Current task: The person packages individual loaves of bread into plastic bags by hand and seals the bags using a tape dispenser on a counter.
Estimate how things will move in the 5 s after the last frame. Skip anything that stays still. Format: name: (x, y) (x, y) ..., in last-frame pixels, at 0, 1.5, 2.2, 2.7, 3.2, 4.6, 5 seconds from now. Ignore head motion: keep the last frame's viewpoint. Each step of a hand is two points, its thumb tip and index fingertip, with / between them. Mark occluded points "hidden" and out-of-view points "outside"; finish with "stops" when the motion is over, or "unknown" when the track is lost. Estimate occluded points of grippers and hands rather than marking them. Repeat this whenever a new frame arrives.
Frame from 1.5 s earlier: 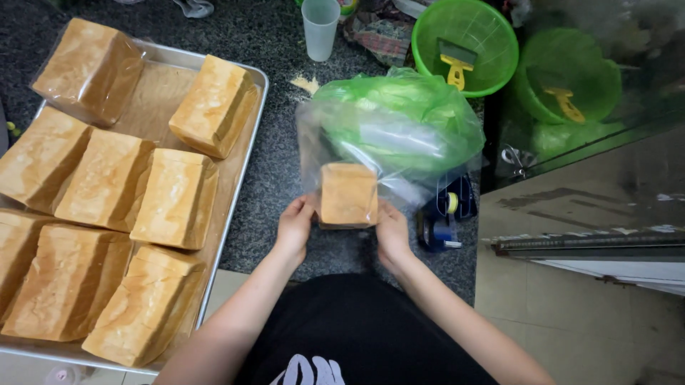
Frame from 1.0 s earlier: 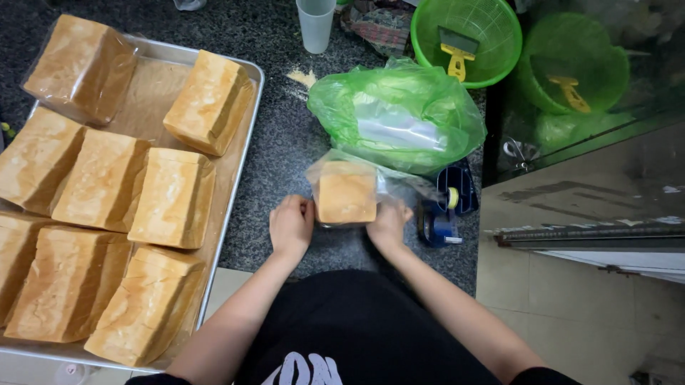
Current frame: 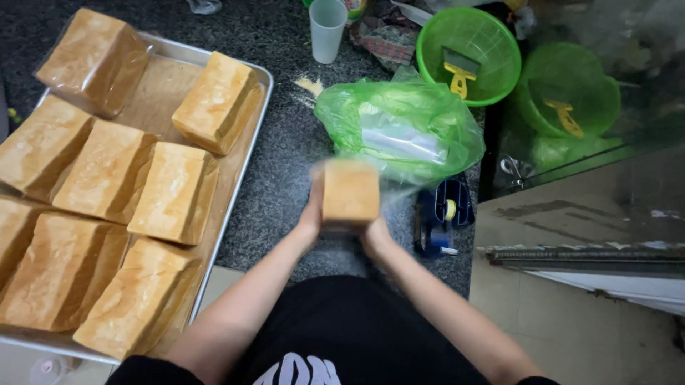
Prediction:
loaf of bread: (350, 195) (366, 221) (403, 238) (397, 219) (363, 196) (367, 194) (361, 195)
clear plastic bag: (351, 192) (369, 215) (404, 236) (395, 215) (369, 194) (368, 181) (363, 188)
left hand: (315, 182)/(330, 177) (325, 176)/(312, 199) (421, 202)/(408, 191) (389, 271)/(390, 245) (318, 160)/(334, 158) (354, 208)/(336, 176) (346, 251)/(357, 207)
right hand: (366, 200)/(355, 193) (429, 198)/(445, 213) (435, 219)/(440, 235) (393, 166)/(399, 150) (425, 192)/(434, 199) (358, 228)/(361, 191) (376, 225)/(393, 174)

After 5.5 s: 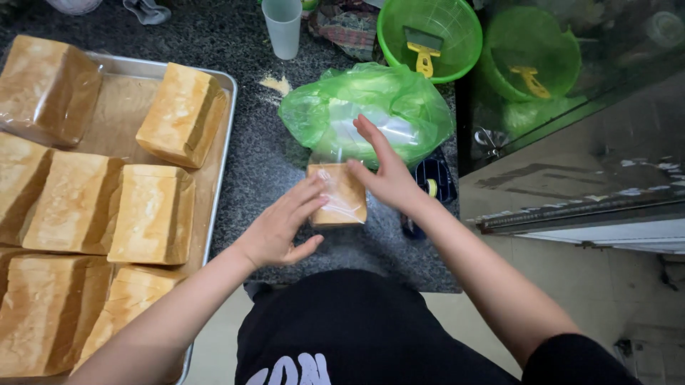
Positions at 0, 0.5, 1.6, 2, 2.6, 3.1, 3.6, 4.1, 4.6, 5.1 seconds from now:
loaf of bread: (338, 195) (334, 191) (335, 186) (342, 190) (349, 178) stops
clear plastic bag: (338, 184) (334, 181) (334, 184) (342, 188) (350, 176) stops
left hand: (321, 240)/(330, 198) (321, 248)/(328, 204) (326, 229)/(351, 213) (328, 225)/(347, 185) (346, 210)/(354, 187) (342, 212)/(352, 187) (342, 212)/(353, 188) (340, 216)/(346, 185) (338, 219)/(341, 184) (353, 214)/(347, 189)
right hand: (351, 166)/(361, 117) (335, 190)/(367, 134) (343, 208)/(333, 201) (355, 238)/(355, 232) (442, 209)/(431, 214) (442, 227)/(435, 229) (429, 229)/(421, 228) (388, 217)/(385, 205) (363, 214)/(379, 201) (374, 218)/(386, 203)

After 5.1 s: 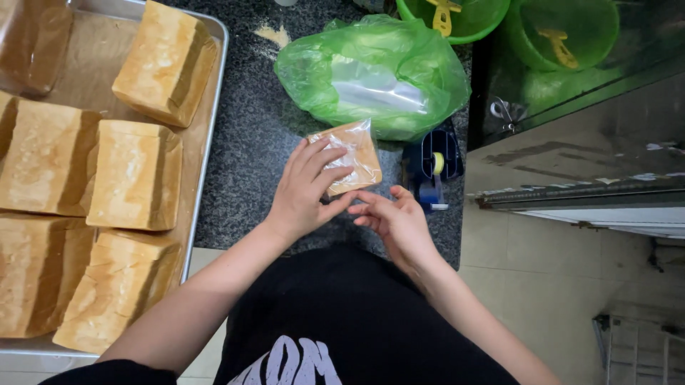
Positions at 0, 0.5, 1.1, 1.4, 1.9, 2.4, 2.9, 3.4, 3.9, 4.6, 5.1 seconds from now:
loaf of bread: (347, 158) (346, 158) (270, 110) (51, 26) (81, 45) (65, 48) stops
clear plastic bag: (347, 156) (346, 156) (270, 110) (51, 26) (81, 45) (65, 48) stops
loaf of bread: (165, 64) (165, 64) (165, 64) (165, 64) (165, 64) (165, 64) (165, 64) (165, 64) (146, 67) (77, 10) (285, 124)
clear plastic bag: hidden hidden hidden hidden hidden hidden hidden outside (273, 136) (238, 173) (348, 239)
left hand: (352, 196)/(347, 169) (362, 197)/(358, 150) (249, 92)/(213, 55) outside (17, 34)/(46, 49) (88, 96)/(92, 94) (138, 144)/(139, 136) (146, 115)/(163, 121) (119, 88)/(145, 76) (144, 66)/(56, 10) (311, 171)/(317, 147)
right hand: (375, 200)/(388, 183) (391, 197)/(394, 187) (386, 178)/(375, 186) (355, 172)/(347, 181) (354, 171)/(343, 180) (350, 91)/(353, 85) (362, 91)/(357, 74) (337, 5)/(344, 4) (194, 61)/outside (260, 79)/(262, 51) (345, 176)/(339, 180)

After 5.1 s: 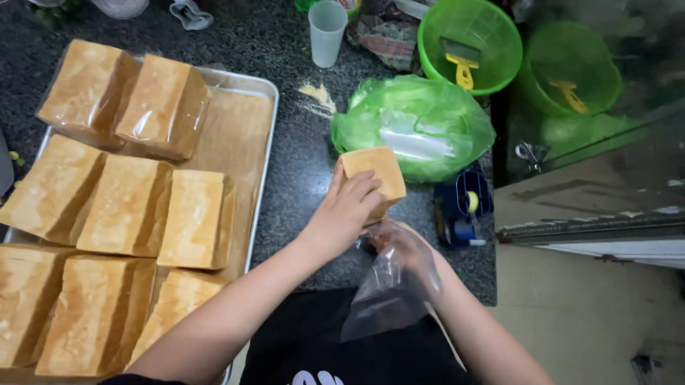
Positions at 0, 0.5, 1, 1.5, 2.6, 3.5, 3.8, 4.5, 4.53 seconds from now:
loaf of bread: (372, 180) (400, 231) stops
clear plastic bag: (390, 280) (452, 225) (477, 196) (458, 231) (373, 220) (368, 136) (373, 135) (371, 162) (371, 166)
left hand: (369, 216)/(378, 195) (424, 237)/(415, 205) (410, 190)/(417, 179) (473, 221)/(466, 209) (381, 215)/(361, 197) (306, 174)/(314, 171) (315, 179)/(322, 179) (322, 198)/(328, 200) (323, 203)/(328, 204)
right hand: (386, 219)/(380, 222) (514, 171)/(518, 158) (549, 180)/(561, 172) (470, 239)/(482, 175) (437, 193)/(441, 190) (410, 167)/(401, 162) (410, 181)/(400, 175) (413, 194)/(400, 192) (413, 198)/(401, 196)

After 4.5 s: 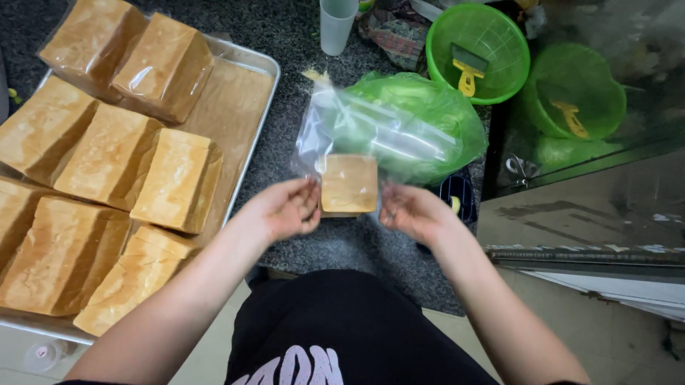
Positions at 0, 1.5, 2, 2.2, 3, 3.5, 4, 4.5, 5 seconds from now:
loaf of bread: (349, 185) (349, 185) (340, 185) (320, 199) (313, 188) (299, 175) (315, 198) (329, 197) (338, 188)
clear plastic bag: (359, 148) (348, 194) (342, 186) (307, 176) (307, 170) (312, 153) (319, 194) (329, 185) (337, 180)
left hand: (306, 178)/(311, 180) (313, 193)/(303, 193) (308, 182)/(320, 174) (297, 184)/(329, 194) (309, 241)/(299, 238) (255, 140)/(247, 146) (339, 136)/(336, 133) (354, 248)/(333, 210) (275, 170)/(277, 170)
right hand: (396, 186)/(385, 183) (364, 189)/(365, 185) (354, 189)/(340, 187) (346, 182)/(331, 194) (352, 225)/(350, 221) (385, 125)/(392, 139) (352, 200)/(364, 206) (324, 158)/(346, 118) (387, 147)/(396, 153)

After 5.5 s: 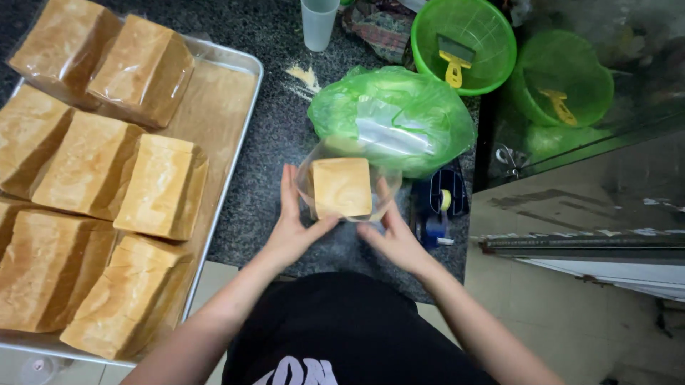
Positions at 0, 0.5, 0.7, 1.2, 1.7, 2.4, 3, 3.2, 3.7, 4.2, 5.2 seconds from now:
left hand: (337, 225)/(287, 167) (331, 190)/(310, 162) (335, 202)/(311, 164) (338, 230)/(355, 196) (337, 224)/(354, 198) (339, 222)/(354, 197) (341, 218)/(356, 196) (342, 218)/(357, 197) (341, 216)/(356, 196) (340, 219)/(344, 184) (355, 216)/(362, 165)
right hand: (360, 227)/(381, 179) (357, 203)/(366, 169) (349, 216)/(348, 181) (369, 157)/(372, 115) (345, 186)/(329, 177) (467, 228)/(479, 219) (465, 239)/(457, 239) (465, 248)/(456, 245) (406, 249)/(402, 247) (375, 211)/(411, 176) (388, 230)/(396, 221)

